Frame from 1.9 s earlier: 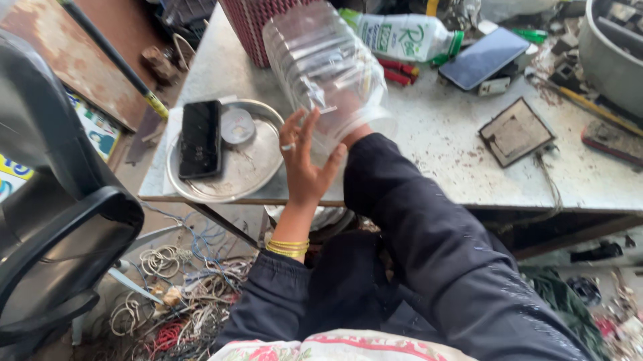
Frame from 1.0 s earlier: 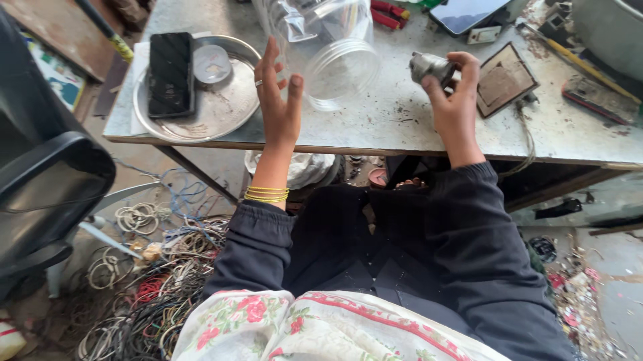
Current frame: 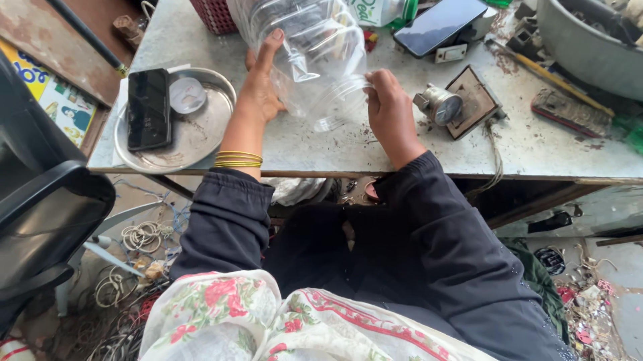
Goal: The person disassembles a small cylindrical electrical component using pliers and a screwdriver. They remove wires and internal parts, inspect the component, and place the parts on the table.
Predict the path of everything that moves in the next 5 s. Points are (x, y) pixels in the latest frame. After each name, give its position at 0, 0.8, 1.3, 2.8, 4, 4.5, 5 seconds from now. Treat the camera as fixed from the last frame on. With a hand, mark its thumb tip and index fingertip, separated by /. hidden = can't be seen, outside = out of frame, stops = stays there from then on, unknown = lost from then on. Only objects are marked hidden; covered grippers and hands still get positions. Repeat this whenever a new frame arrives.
clear plastic jar: (303, 52) (332, 30) hidden (283, 227) (641, 334) hidden hidden
small cylindrical metal gauge: (440, 104) (440, 104) (440, 104) (440, 104) (440, 104) (440, 104) (453, 112)
left hand: (279, 40)/(251, 47) (345, 32)/outside unknown
right hand: (371, 87)/(372, 80) (335, 123)/(376, 58) (342, 121)/(375, 59) (357, 282)/(361, 208) outside outside (499, 138)/(517, 107)

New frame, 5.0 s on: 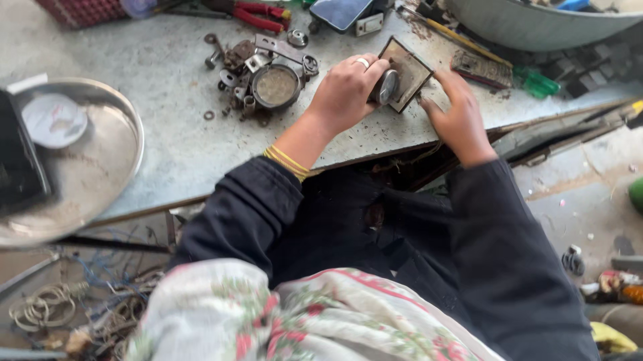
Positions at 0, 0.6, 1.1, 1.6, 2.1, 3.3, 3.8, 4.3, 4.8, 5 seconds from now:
small cylindrical metal gauge: (382, 85) (381, 96) (374, 97) (370, 98) (374, 97) (370, 90) (362, 93) (373, 98) (366, 121) (366, 106)
square metal plate with wire: (406, 73) (400, 79) (394, 81) (397, 81) (403, 78) (406, 81) (399, 81) (397, 82) (390, 83) (387, 86)
left hand: (373, 101)/(383, 63) (370, 103)/(377, 79) (376, 112)/(362, 84) (376, 118)/(359, 85) (381, 115)/(366, 80) (391, 103)/(365, 88) (380, 87)/(362, 93) (389, 110)/(370, 95) (360, 138)/(365, 101) (363, 129)/(362, 84)
right hand: (423, 103)/(433, 70) (403, 82)/(404, 72) (392, 82)/(389, 56) (421, 69)/(419, 45) (504, 21)/(507, 2) (384, 82)/(389, 81) (375, 77)/(377, 73) (369, 69)/(375, 72) (364, 78)/(374, 76) (365, 85)/(368, 70)

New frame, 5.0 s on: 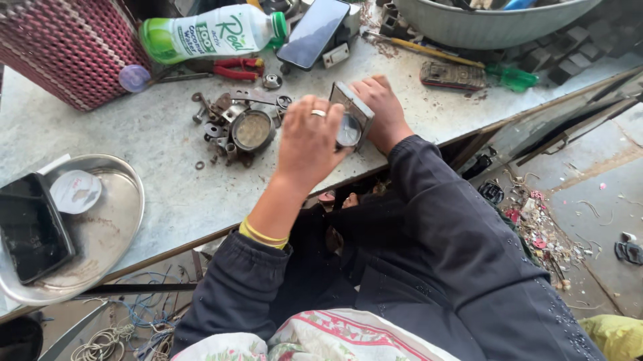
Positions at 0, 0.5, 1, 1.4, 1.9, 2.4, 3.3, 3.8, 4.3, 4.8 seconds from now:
small cylindrical metal gauge: (345, 130) (347, 150) (343, 154) (340, 132) (356, 173) (357, 232) (355, 325) (326, 325) (299, 326) (275, 326)
square metal plate with wire: (353, 112) (353, 110) (347, 112) (348, 105) (373, 147) (395, 219) (395, 299) (345, 319) (374, 316) (418, 167)
left hand: (350, 150)/(339, 110) (347, 156)/(353, 134) (342, 154)/(349, 138) (348, 165)/(320, 118) (355, 172)/(370, 169) (386, 253)/(368, 219) (358, 355)/(362, 300) (326, 319)/(332, 316) (339, 335)/(340, 322) (279, 334)/(272, 308)
right hand: (348, 108)/(348, 94) (350, 110)/(352, 107) (345, 107)/(345, 103) (346, 108)/(349, 94) (361, 111)/(365, 89) (407, 191)/(388, 176) (414, 314)/(400, 297) (396, 349)/(385, 330) (417, 359)/(405, 344) (434, 187)/(425, 173)

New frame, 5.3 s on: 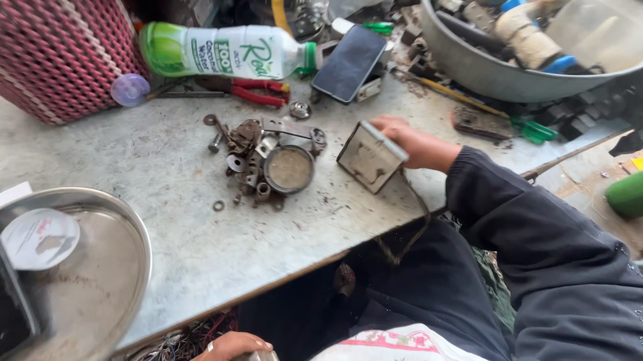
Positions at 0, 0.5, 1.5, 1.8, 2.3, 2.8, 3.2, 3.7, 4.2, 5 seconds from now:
small cylindrical metal gauge: (259, 356) (283, 342) (404, 303) (412, 293) (421, 275) (427, 247) (428, 250) (422, 270) (402, 262) (255, 222)
left hand: (253, 358)/(262, 350) (290, 360)/(280, 311) (421, 304)/(395, 269) (421, 288)/(407, 268) (423, 270)/(415, 248) (417, 257)/(405, 240) (416, 263)/(401, 254) (425, 267)/(424, 245) (405, 255)/(401, 238) (258, 215)/(243, 202)
right hand: (382, 161)/(368, 148) (432, 132)/(424, 116) (427, 300)/(426, 287) (440, 299)/(441, 273) (447, 287)/(450, 272) (459, 262)/(464, 248) (469, 265)/(473, 257) (452, 282)/(448, 270) (464, 250)/(460, 231) (268, 96)/(269, 94)

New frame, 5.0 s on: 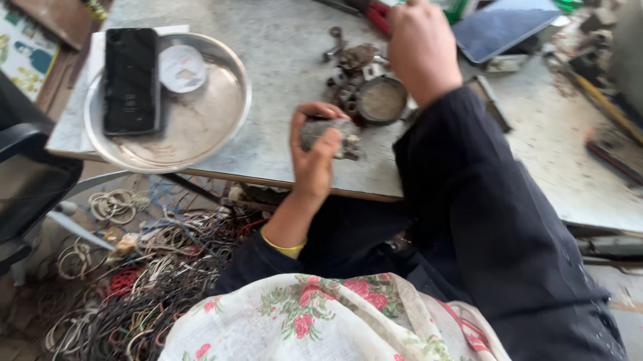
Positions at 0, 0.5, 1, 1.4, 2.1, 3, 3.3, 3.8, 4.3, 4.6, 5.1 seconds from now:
small cylindrical metal gauge: (330, 137) (344, 136) (339, 119) (325, 112) (369, 172) (424, 232) (489, 279) (515, 323) (509, 309) (498, 312) (425, 277)
red-handled pliers: (380, 15) (384, 16) outside (449, 2) (458, 256) (499, 327) outside outside outside (467, 351) (424, 326)
left hand: (335, 133)/(329, 116) (358, 137)/(345, 119) (303, 107)/(323, 100) (282, 100)/(315, 94) (349, 148)/(372, 156) (427, 190)/(445, 219) (496, 231)/(509, 262) (544, 276)/(549, 307) (533, 314)/(533, 293) (523, 326)/(518, 295) (439, 273)/(444, 263)
right hand: (397, 35)/(398, 34) (403, 26)/(406, 21) outside outside/(461, 1) (450, 259)/(436, 241) (453, 332)/(463, 294) outside/(468, 333) outside/(481, 339) outside/(454, 344) outside/(443, 338) (392, 348)/(412, 301)

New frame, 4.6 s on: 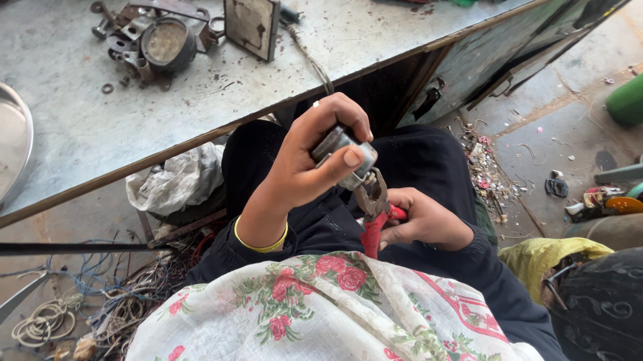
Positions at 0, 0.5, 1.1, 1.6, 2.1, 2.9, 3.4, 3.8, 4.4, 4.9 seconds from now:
small cylindrical metal gauge: (346, 157) (284, 169) (248, 161) (271, 144) (289, 138) (290, 139) (260, 150) (256, 148) (275, 147) (306, 136)
red-handled pliers: (376, 213) (326, 217) (301, 206) (329, 211) (357, 204) (355, 202) (327, 206) (320, 204) (323, 202) (351, 175)
left hand: (359, 153)/(357, 136) (292, 160)/(292, 149) (258, 144)/(259, 141) (277, 126)/(277, 124) (303, 115)/(301, 123) (303, 116)/(300, 124) (275, 124)/(271, 126) (270, 120)/(263, 124) (290, 125)/(280, 125) (311, 109)/(306, 113)
right hand: (381, 246)/(370, 221) (332, 255)/(330, 209) (304, 245)/(312, 208) (324, 245)/(315, 200) (349, 230)/(336, 198) (386, 215)/(344, 209) (348, 222)/(313, 204) (331, 228)/(307, 205) (319, 220)/(301, 203) (351, 195)/(350, 170)

